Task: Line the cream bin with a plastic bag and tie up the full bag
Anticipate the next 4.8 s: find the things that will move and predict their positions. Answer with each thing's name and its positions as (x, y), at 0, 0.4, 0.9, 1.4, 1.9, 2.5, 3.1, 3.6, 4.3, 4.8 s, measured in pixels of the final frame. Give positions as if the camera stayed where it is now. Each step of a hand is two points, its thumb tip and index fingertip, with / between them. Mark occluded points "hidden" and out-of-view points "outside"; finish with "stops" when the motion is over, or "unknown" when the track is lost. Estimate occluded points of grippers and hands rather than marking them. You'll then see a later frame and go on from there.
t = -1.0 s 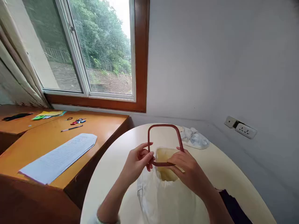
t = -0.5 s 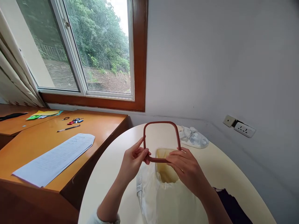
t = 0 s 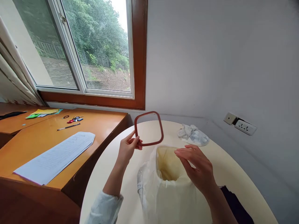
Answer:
brown square bin rim: (149, 128) (145, 135) (145, 137) (146, 132) (168, 129) (210, 138) (210, 157) (208, 161) (205, 165) (203, 167)
left hand: (141, 136)/(138, 129) (140, 140)/(136, 135) (141, 143)/(138, 138) (142, 138)/(137, 132) (157, 139)/(152, 126) (161, 148)/(161, 141) (161, 147)/(159, 141) (161, 148)/(160, 142) (161, 148)/(160, 142) (149, 151)/(150, 151)
right hand: (182, 157)/(176, 158) (185, 158)/(179, 158) (184, 159)/(178, 158) (183, 156)/(179, 154) (179, 152)/(176, 142) (212, 148)/(214, 151) (211, 158)/(214, 163) (206, 171)/(210, 175) (208, 163)/(210, 164) (195, 166)/(189, 163)

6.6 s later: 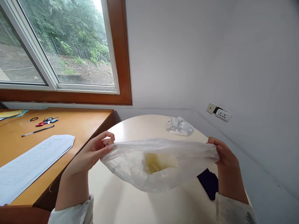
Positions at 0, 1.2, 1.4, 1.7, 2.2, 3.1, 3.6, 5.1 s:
large translucent white bin liner: (158, 164) (157, 142) (157, 142) (159, 145) (157, 150) (157, 147) (158, 145) (164, 153)
left hand: (114, 146)/(113, 144) (106, 134)/(104, 131) (105, 135)/(106, 132) (104, 142)/(111, 140) (110, 142)/(118, 136) (108, 144)/(118, 140) (111, 143)/(118, 146) (131, 162)/(131, 152)
right hand: (215, 141)/(209, 147) (214, 134)/(218, 125) (212, 134)/(218, 124) (209, 137)/(208, 131) (213, 134)/(208, 132) (212, 139)/(207, 136) (209, 140)/(200, 135) (205, 132)/(204, 133)

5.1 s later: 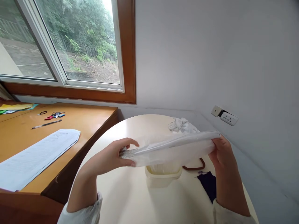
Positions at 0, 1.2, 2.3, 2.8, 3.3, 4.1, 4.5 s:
large translucent white bin liner: (171, 151) (144, 166) (114, 188) (107, 170) (104, 201) (104, 181) (104, 179)
left hand: (135, 159)/(136, 149) (125, 136)/(125, 131) (1, 209)/(29, 199) (31, 183)/(53, 175) (134, 163)/(114, 132) (125, 147)/(122, 138) (138, 165)/(131, 137)
right hand: (210, 134)/(209, 134) (132, 180)/(154, 137) (168, 135)/(158, 128) (163, 128)/(158, 129) (135, 131)/(130, 134) (178, 144)/(175, 133) (179, 178)/(172, 161)

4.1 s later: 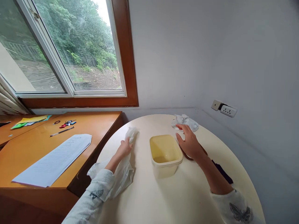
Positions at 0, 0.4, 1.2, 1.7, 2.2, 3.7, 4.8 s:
large translucent white bin liner: (119, 171) (113, 167) stops
cream plastic bin: (166, 156) (166, 156) (167, 153) (163, 149) (160, 146) (158, 147) (158, 160)
small knotted white plastic bag: (186, 122) (186, 122) (186, 122) (186, 122) (186, 122) (182, 118) (134, 149)
left hand: (132, 144)/(129, 137) (146, 156)/(137, 133) (166, 169)/(154, 147) (165, 164)/(156, 147) (162, 161)/(151, 145) (155, 162)/(142, 146) (156, 163)/(146, 149)
right hand: (178, 134)/(175, 126) (182, 165)/(176, 151) (172, 175)/(170, 157) (165, 167)/(167, 150) (164, 166)/(165, 149) (185, 114)/(187, 114) (153, 143)/(150, 140)

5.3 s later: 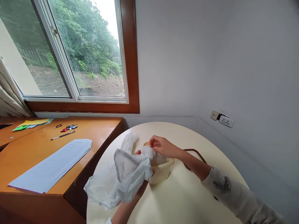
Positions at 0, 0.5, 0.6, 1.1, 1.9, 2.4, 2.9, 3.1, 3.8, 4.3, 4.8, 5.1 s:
small knotted white plastic bag: (138, 167) (150, 147) (151, 145) (150, 141) (151, 142) (152, 144) (156, 146) (157, 150) (155, 146) (154, 145) (155, 145) (155, 148)
right hand: (155, 149)/(151, 147) (158, 151)/(155, 153) (161, 150)/(157, 153) (161, 151)/(160, 154) (155, 156)/(153, 147) (157, 147)/(157, 146) (158, 147)/(156, 148) (156, 142)/(155, 143) (154, 147)/(153, 145) (157, 149)/(154, 151) (154, 150)/(154, 150) (156, 151)/(156, 154)

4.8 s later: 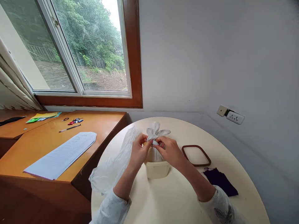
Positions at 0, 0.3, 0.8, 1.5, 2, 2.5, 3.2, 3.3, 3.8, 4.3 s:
small knotted white plastic bag: (156, 140) (156, 143) (155, 141) (156, 143) (157, 143) (157, 145) (156, 148) (157, 148) (161, 147) (161, 143)
left hand: (153, 139)/(150, 142) (151, 137)/(149, 140) (152, 139)/(150, 142) (150, 139)/(150, 142) (153, 139)/(151, 142) (153, 138)/(152, 141) (150, 136)/(149, 140) (149, 136)/(148, 140) (153, 142)/(152, 145) (146, 141)/(149, 142)
right hand: (155, 145)/(155, 145) (157, 146)/(157, 149) (155, 146)/(158, 149) (156, 145)/(162, 150) (156, 146)/(160, 147) (162, 145)/(162, 149) (165, 150)/(159, 150) (164, 150)/(161, 150) (169, 139)/(170, 141) (173, 130)/(172, 130)

